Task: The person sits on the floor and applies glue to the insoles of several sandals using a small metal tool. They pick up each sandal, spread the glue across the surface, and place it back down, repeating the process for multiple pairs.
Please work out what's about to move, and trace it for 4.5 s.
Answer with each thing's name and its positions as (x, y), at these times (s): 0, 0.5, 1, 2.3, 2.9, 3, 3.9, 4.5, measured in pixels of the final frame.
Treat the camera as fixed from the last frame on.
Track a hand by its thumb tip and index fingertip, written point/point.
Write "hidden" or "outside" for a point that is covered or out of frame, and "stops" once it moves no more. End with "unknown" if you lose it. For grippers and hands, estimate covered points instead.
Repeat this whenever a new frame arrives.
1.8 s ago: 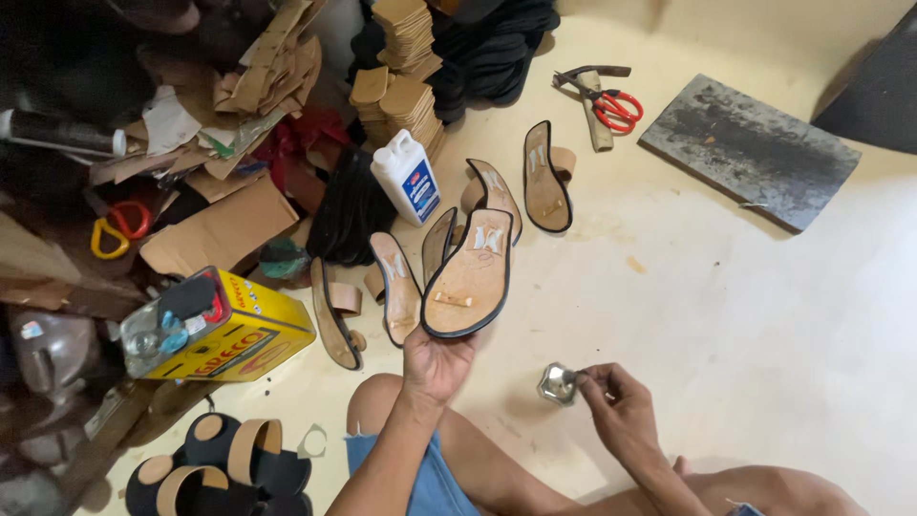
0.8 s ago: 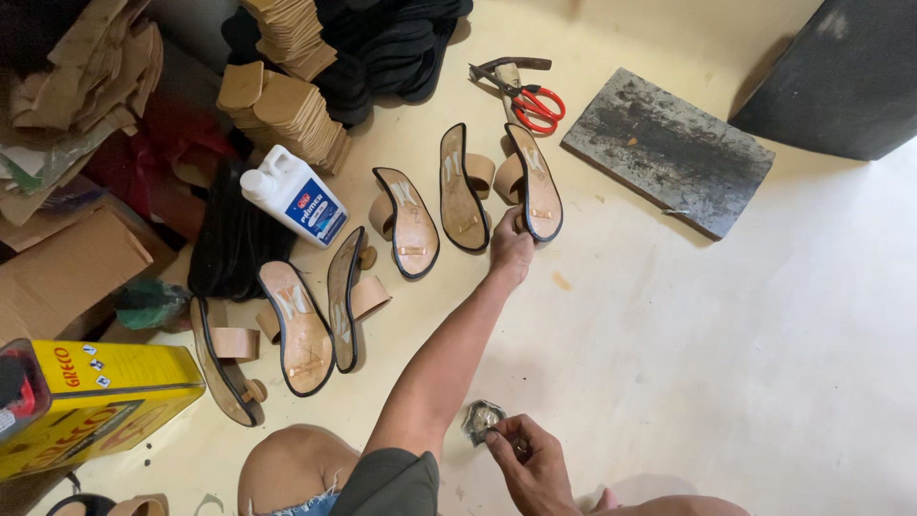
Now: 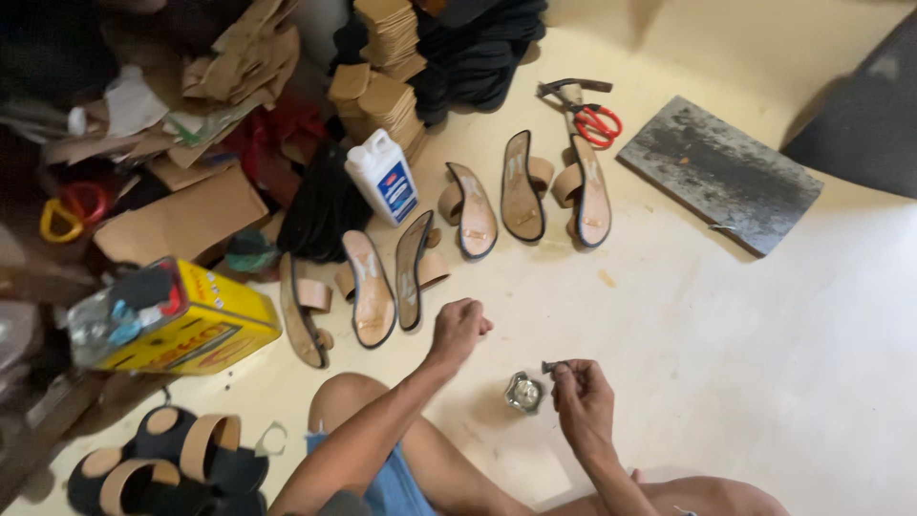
tan heeled sandal with black edging: (136, 484) (136, 484) (121, 500) (305, 463) (430, 439) (444, 444) (417, 514) outside
small metal glue applicator: (550, 367) (536, 391) (542, 399) (531, 390) (501, 409) (461, 443) (449, 446) (425, 487)
left hand: (480, 310)/(487, 322) (216, 470)/(238, 470) (197, 490)/(136, 495) (311, 510)/(311, 491) (413, 451)/(409, 434) (453, 472)/(418, 426) (386, 513)/(419, 479) (380, 511)/(422, 484)
right hand: (563, 365)/(561, 374) (542, 387)/(541, 381) (555, 397)/(552, 391) (538, 393)/(539, 390) (506, 408)/(507, 407) (476, 437)/(481, 436) (461, 441)/(461, 441) (438, 481)/(437, 486)

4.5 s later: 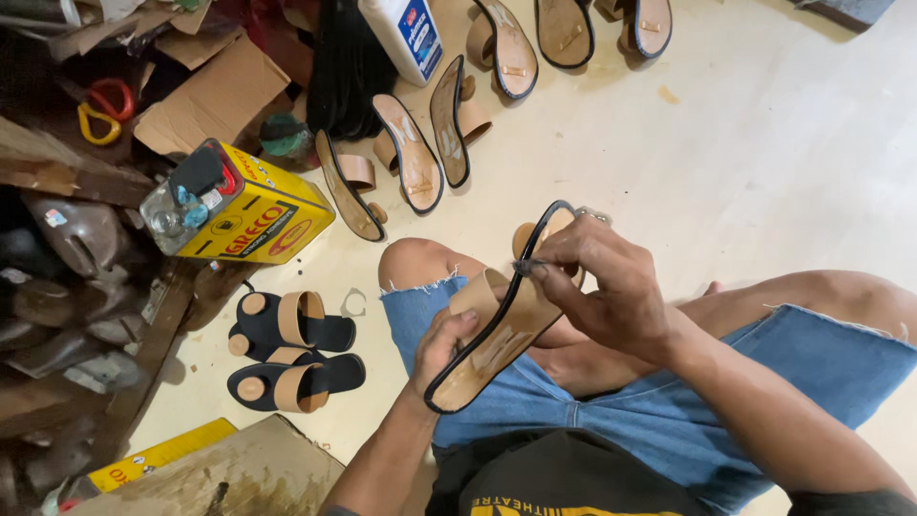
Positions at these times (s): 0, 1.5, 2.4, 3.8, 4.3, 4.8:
tan heeled sandal with black edging: (504, 315) (532, 266) (519, 274) (528, 320) (516, 311) (503, 322)
small metal glue applicator: (524, 267) (488, 316) (518, 221) (503, 280) (502, 284) (482, 320)
left hand: (478, 308)/(513, 286) (519, 264)/(534, 260) (511, 298)/(518, 267) (494, 291)/(500, 259) (494, 272)/(494, 245) (487, 276)/(487, 256)
right hand: (537, 259)/(537, 263) (498, 305)/(494, 314) (539, 210)/(541, 216) (509, 287)/(504, 285) (510, 288)/(507, 288) (486, 304)/(484, 310)

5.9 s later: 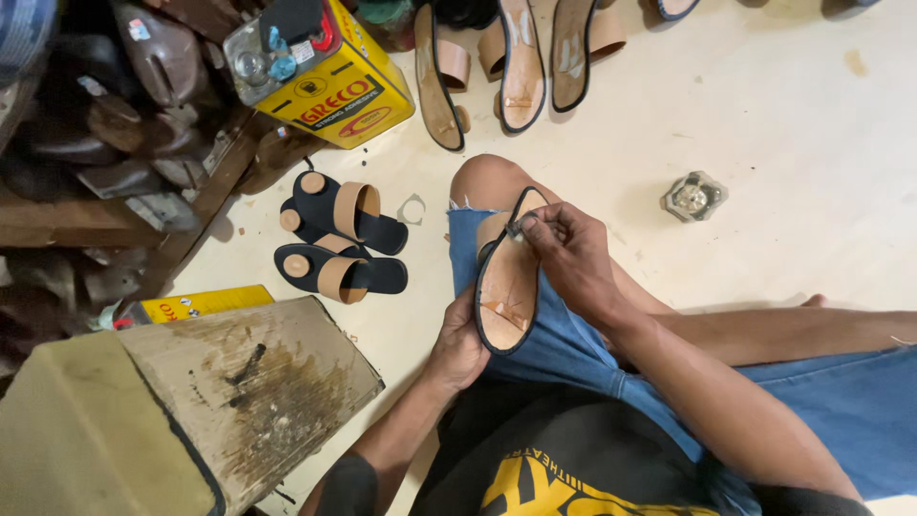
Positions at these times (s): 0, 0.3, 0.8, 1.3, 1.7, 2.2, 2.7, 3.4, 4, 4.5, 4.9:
tan heeled sandal with black edging: (510, 274) (553, 258) (593, 240) (597, 237) (588, 224) (618, 233) (621, 262) (608, 299) (640, 277) (648, 242) (638, 221)
small metal glue applicator: (517, 226) (543, 233) (554, 267) (567, 270) (617, 203) (637, 183) (628, 224) (624, 229) (662, 192) (684, 184) (715, 162)
left hand: (504, 304)/(506, 271) (543, 292)/(547, 269) (572, 257)/(586, 270) (598, 246)/(608, 254) (582, 256)/(590, 203) (612, 246)/(613, 212) (608, 248)/(619, 234) (608, 201)/(628, 203) (632, 231)/(655, 208) (631, 244)/(646, 189) (574, 239)/(584, 190)
right hand: (528, 220)/(528, 226) (555, 227)/(555, 221) (577, 251)/(576, 255) (581, 262)/(580, 267) (641, 202)/(641, 205) (641, 193)/(644, 191) (644, 224)/(639, 226) (636, 258)/(629, 256) (683, 188)/(685, 194) (709, 182)/(706, 194) (749, 158)/(742, 172)

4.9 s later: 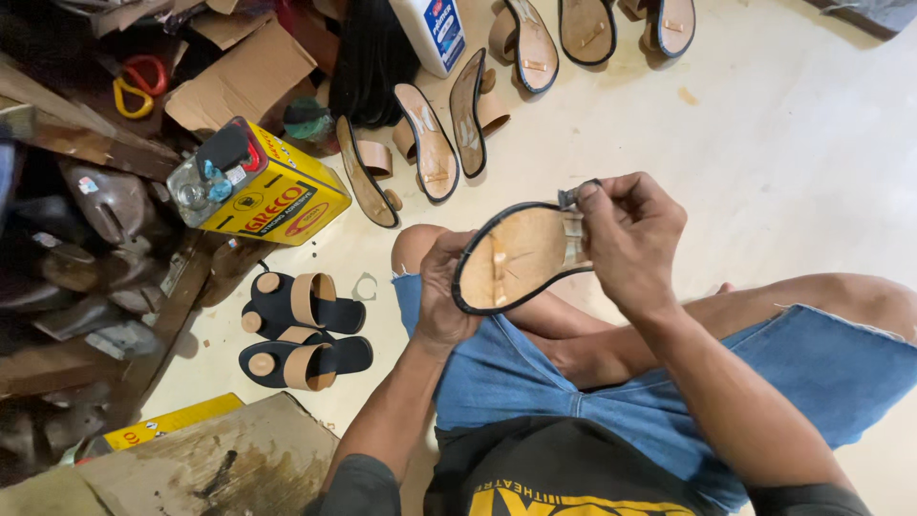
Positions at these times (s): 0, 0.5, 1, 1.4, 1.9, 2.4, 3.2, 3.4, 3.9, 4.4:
tan heeled sandal with black edging: (527, 255) (497, 248) (479, 246) (480, 231) (469, 229) (468, 226) (437, 99) (428, 102) (431, 122) (442, 130)
small metal glue applicator: (570, 198) (551, 232) (567, 227) (551, 239) (546, 231) (558, 223) (620, 216) (612, 216) (604, 226) (599, 237)
left hand: (479, 281)/(481, 240) (426, 269)/(441, 223) (392, 273)/(407, 220) (399, 268)/(404, 219) (394, 267)/(394, 221) (398, 256)/(394, 220) (438, 149)/(427, 130) (437, 150)/(421, 137) (458, 168)/(431, 167) (456, 175)/(458, 176)
right hand: (592, 190)/(592, 201) (574, 223)/(576, 225) (580, 221)/(580, 224) (562, 240)/(568, 250) (563, 235)/(570, 247) (572, 226)/(577, 224) (634, 209)/(633, 220) (625, 211)/(624, 222) (615, 221)/(617, 233) (607, 232)/(611, 236)

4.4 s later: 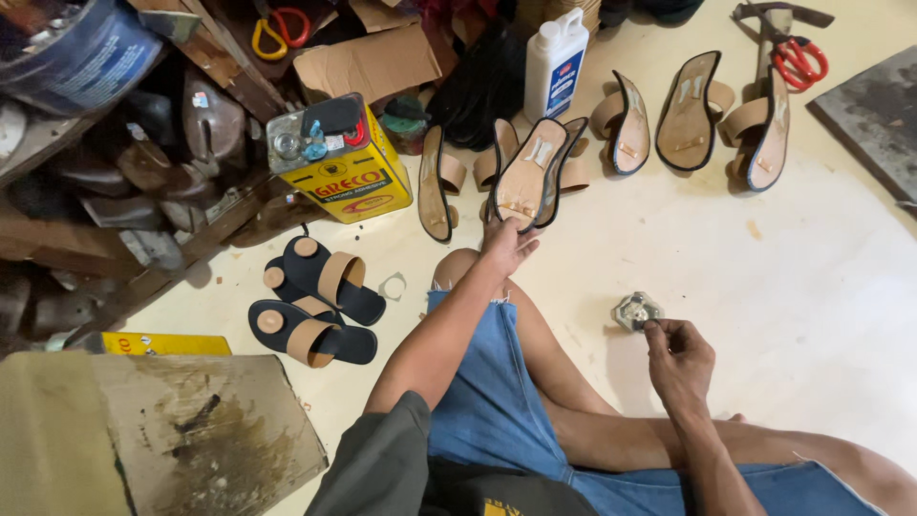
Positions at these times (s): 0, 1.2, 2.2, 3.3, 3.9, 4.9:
tan heeled sandal with black edging: (311, 335) (310, 330) (465, 313) (572, 329) (558, 347) (580, 310)
small metal glue applicator: (642, 325) (672, 311) (649, 313) (594, 311) (631, 294) (591, 305)
left hand: (520, 217)/(520, 219) (323, 343)/(298, 333) (487, 362)/(471, 328) (555, 311)/(578, 295) (534, 341)/(562, 326) (535, 295)/(550, 302)
right hand: (651, 324)/(653, 329) (690, 316)/(687, 320) (661, 313)/(662, 315) (607, 309)/(612, 310) (653, 286)/(656, 289) (600, 309)/(600, 311)

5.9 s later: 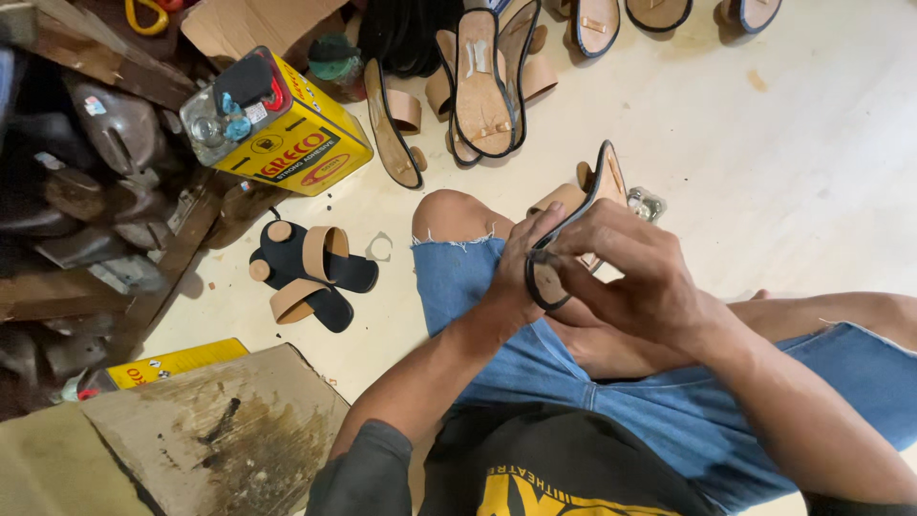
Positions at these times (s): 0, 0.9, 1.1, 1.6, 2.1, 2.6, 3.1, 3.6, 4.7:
tan heeled sandal with black edging: (577, 222) (566, 224) (571, 230) (577, 243) (555, 271) (495, 278) (478, 291) (503, 261) (538, 256)
small metal glue applicator: (540, 257) (586, 169) (561, 178) (561, 194) (539, 209) (480, 288) (482, 257) (480, 258) (515, 246)
left hand: (544, 230)/(553, 209) (552, 249)/(549, 209) (556, 254)/(560, 216) (540, 254)/(549, 202) (525, 254)/(535, 211) (479, 240)/(480, 216) (468, 335)/(475, 314) (505, 305)/(503, 274) (526, 287)/(536, 271)
right hand: (554, 243)/(555, 253) (611, 164)/(611, 168) (589, 163)/(593, 164) (580, 180)/(580, 185) (552, 212)/(549, 215) (485, 288)/(485, 288) (491, 251)/(493, 255) (496, 248)/(495, 248) (526, 239)/(526, 239)

